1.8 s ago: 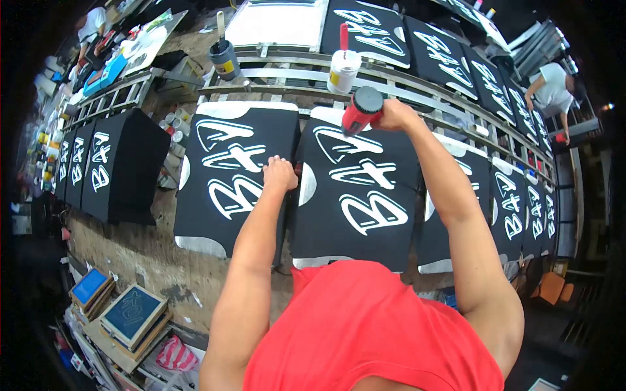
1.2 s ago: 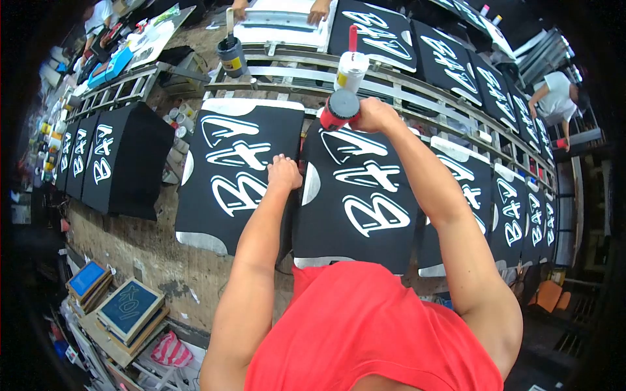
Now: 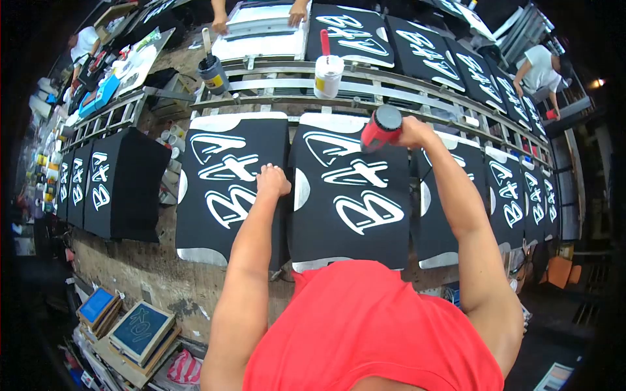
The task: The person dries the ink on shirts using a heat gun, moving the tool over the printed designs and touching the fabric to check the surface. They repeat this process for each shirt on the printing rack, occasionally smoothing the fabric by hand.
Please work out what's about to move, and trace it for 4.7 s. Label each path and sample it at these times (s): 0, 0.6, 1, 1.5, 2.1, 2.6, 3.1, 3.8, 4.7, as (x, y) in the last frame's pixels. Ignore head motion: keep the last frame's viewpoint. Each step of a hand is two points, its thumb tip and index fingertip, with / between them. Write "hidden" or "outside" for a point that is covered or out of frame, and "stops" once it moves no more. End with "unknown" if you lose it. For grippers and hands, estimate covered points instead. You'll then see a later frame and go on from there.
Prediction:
red and black heat gun: (382, 127) (344, 120) (320, 114) (325, 132) (367, 126) (399, 128) (368, 115) (315, 114) (335, 124)
right hand: (391, 142)/(392, 130) (351, 133)/(355, 123) (331, 126)/(336, 115) (339, 144)/(344, 134) (376, 137)/(382, 128) (407, 143)/(409, 133) (377, 128)/(380, 118) (327, 127)/(329, 116) (348, 136)/(352, 128)

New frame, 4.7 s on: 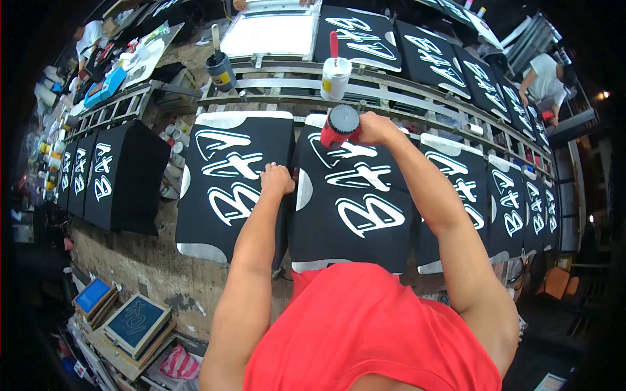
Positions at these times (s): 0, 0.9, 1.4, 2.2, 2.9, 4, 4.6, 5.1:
red and black heat gun: (340, 126) (409, 143) (400, 148) (370, 151) (336, 159) (409, 159) (370, 154) (340, 157)
right hand: (353, 139)/(357, 131) (418, 159)/(418, 146) (410, 163)/(411, 152) (380, 163)/(384, 154) (349, 174)/(355, 163) (417, 176)/(418, 163) (381, 170)/(384, 160) (350, 175)/(358, 164)

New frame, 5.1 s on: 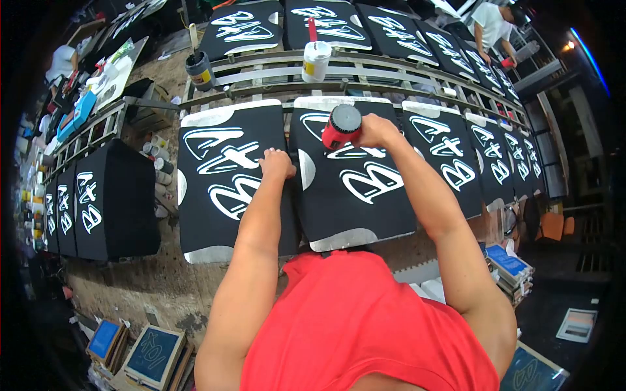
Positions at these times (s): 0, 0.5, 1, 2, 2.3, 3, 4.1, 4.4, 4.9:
red and black heat gun: (341, 127) (375, 132) (410, 134) (379, 134) (360, 132) (370, 122) (385, 111) (367, 113) (356, 122)
right hand: (354, 141)/(359, 131) (387, 145)/(391, 136) (418, 148)/(421, 136) (390, 145)/(388, 133) (374, 145)/(376, 137) (383, 133)/(386, 124) (398, 123)/(396, 113) (379, 122)/(378, 113) (369, 137)/(369, 128)

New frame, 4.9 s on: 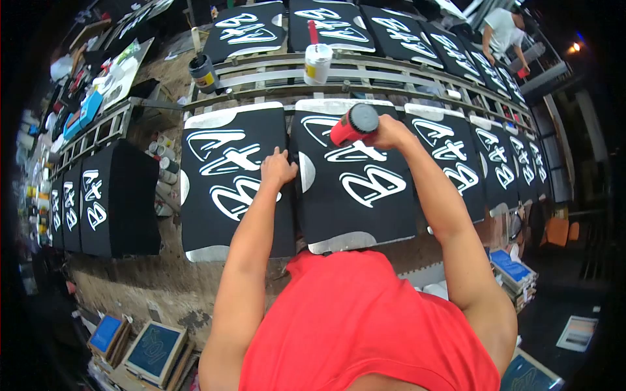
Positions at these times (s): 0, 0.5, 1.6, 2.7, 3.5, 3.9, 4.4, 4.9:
red and black heat gun: (355, 125) (399, 142) (429, 156) (383, 141) (369, 150) (355, 155) (382, 153) (393, 144)
left hand: (292, 165)/(283, 153) (420, 158)/(417, 152) (423, 169)/(413, 159) (379, 154)/(366, 145) (369, 168)/(353, 157) (360, 177)/(337, 165) (381, 173)/(368, 164) (394, 160)/(381, 148)
right hand: (368, 141)/(368, 132) (408, 207)/(421, 167) (430, 232)/(427, 228) (430, 207)/(427, 204) (424, 219)/(419, 215) (422, 223)/(416, 218) (426, 218)/(420, 214) (431, 217)/(425, 213)

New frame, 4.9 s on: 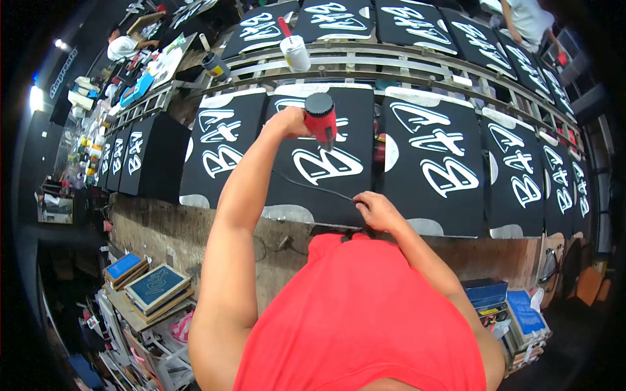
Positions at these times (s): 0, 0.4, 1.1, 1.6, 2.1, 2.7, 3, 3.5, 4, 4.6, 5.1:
red and black heat gun: (320, 118) (351, 128) (332, 126) (313, 130) (309, 138) (282, 133) (282, 145) (300, 152) (330, 144) (361, 137) (334, 128)
left hand: (314, 133)/(309, 122) (339, 143)/(337, 133) (319, 138)/(315, 128) (303, 143)/(296, 132) (298, 152)/(295, 141) (276, 149)/(269, 140) (276, 162)/(269, 151) (290, 168)/(283, 156) (319, 160)/(317, 147) (347, 149)/(342, 136) (321, 140)/(319, 131)
right hand: (359, 203)/(356, 198) (364, 204)/(361, 199) (360, 206)/(357, 200) (356, 206)/(353, 201) (354, 208)/(351, 203) (345, 210)/(341, 205) (345, 211)/(341, 206) (351, 211)/(346, 206) (358, 210)/(354, 206) stops

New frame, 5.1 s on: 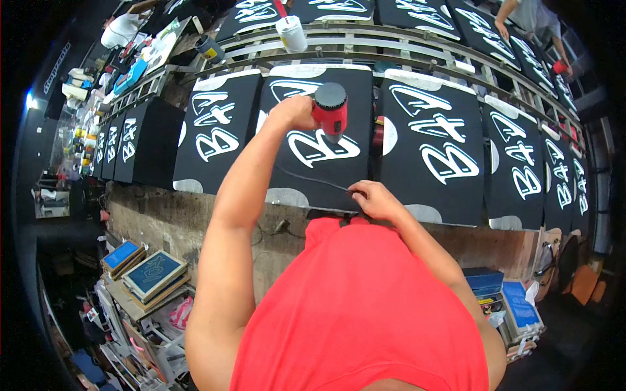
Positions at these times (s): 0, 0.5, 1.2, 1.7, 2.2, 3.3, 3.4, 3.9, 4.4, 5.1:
red and black heat gun: (331, 109) (309, 113) (283, 110) (285, 140) (307, 125) (328, 116) (319, 118) (269, 108) (290, 137) (491, 164)
left hand: (317, 121)/(314, 112) (299, 128)/(294, 117) (276, 126)/(268, 116) (276, 154)/(269, 143) (297, 142)/(293, 129) (315, 130)/(311, 120) (306, 131)/(301, 122) (262, 125)/(257, 115) (287, 160)/(280, 154) (489, 188)/(485, 180)
right hand: (355, 192)/(350, 187) (351, 192)/(346, 187) (342, 193)/(338, 188) (342, 196)/(337, 191) unknown

